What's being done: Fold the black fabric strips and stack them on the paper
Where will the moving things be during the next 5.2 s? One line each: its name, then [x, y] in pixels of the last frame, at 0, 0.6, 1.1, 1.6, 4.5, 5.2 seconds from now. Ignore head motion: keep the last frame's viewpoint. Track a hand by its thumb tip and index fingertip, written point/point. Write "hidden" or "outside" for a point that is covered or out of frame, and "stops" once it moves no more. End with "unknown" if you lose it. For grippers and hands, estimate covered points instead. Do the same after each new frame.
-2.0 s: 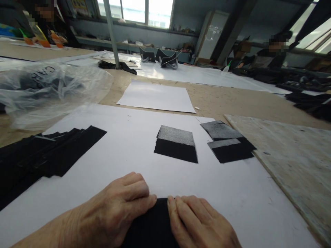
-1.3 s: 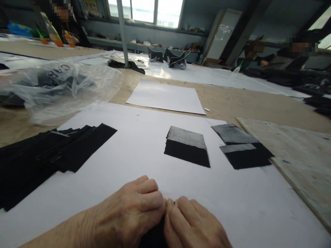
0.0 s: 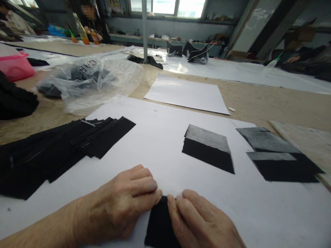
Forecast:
black fabric strip: [168, 224] [169, 221] [172, 220] [176, 222] [91, 140] [91, 140]
black fabric strip: [208, 148] [208, 148] [208, 148] [208, 148] [212, 142] outside
left hand: [147, 198]/[166, 201] [145, 205]/[148, 212] [143, 183]/[160, 182] [155, 182]/[166, 181] [112, 126]/[111, 117] [187, 190]/[197, 184]
right hand: [179, 210]/[170, 208] [175, 205]/[161, 199] [174, 203]/[157, 196] [180, 201]/[174, 199] [226, 161]/[212, 165] outside/[324, 179]

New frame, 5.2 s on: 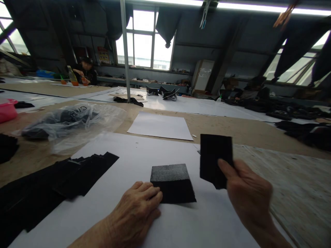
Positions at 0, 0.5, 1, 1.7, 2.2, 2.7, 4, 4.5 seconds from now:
black fabric strip: [216, 161] outside outside outside outside outside outside outside
left hand: [158, 206]/[166, 201] [164, 241]/[172, 232] [170, 242]/[178, 242] outside/[193, 247] outside outside outside outside

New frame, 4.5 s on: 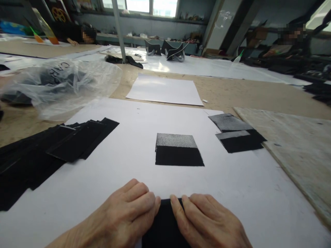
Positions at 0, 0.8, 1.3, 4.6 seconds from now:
black fabric strip: [167, 224] [159, 219] [159, 220] [87, 140]
left hand: [152, 214]/[162, 208] [147, 205]/[158, 206] [137, 229]/[146, 226] [109, 147]/[98, 133]
right hand: [184, 211]/[174, 203] [170, 204]/[171, 224] [163, 206]/[152, 202] unknown

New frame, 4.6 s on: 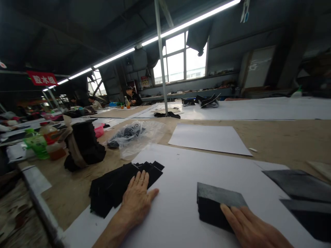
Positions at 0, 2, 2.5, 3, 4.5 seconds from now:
left hand: [154, 189]/[147, 174] outside outside outside outside

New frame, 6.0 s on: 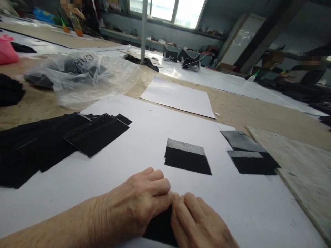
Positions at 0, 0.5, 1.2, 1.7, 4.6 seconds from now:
black fabric strip: [163, 224] [162, 220] [161, 219] [163, 213] [163, 183]
left hand: [161, 198]/[165, 208] [149, 199]/[158, 208] [140, 191]/[157, 199] [129, 211]/[130, 222] [140, 175]/[121, 186]
right hand: [181, 209]/[171, 204] [183, 208]/[170, 198] [172, 201]/[163, 205] [169, 199]/[154, 190] [213, 169]/[209, 181]

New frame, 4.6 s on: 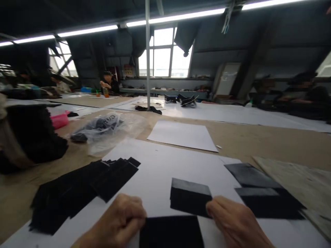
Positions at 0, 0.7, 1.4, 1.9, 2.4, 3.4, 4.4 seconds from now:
black fabric strip: [171, 233] [113, 175] [117, 173] stops
black fabric strip: [190, 197] [193, 197] [243, 171] outside outside outside outside
left hand: [147, 219]/[131, 231] [119, 177]/[119, 162] [186, 215]/[193, 204] [182, 225]/[188, 219] [189, 239]/[198, 242] outside outside
right hand: [216, 213]/[216, 228] [216, 220]/[191, 198] [242, 172]/[241, 186] unknown

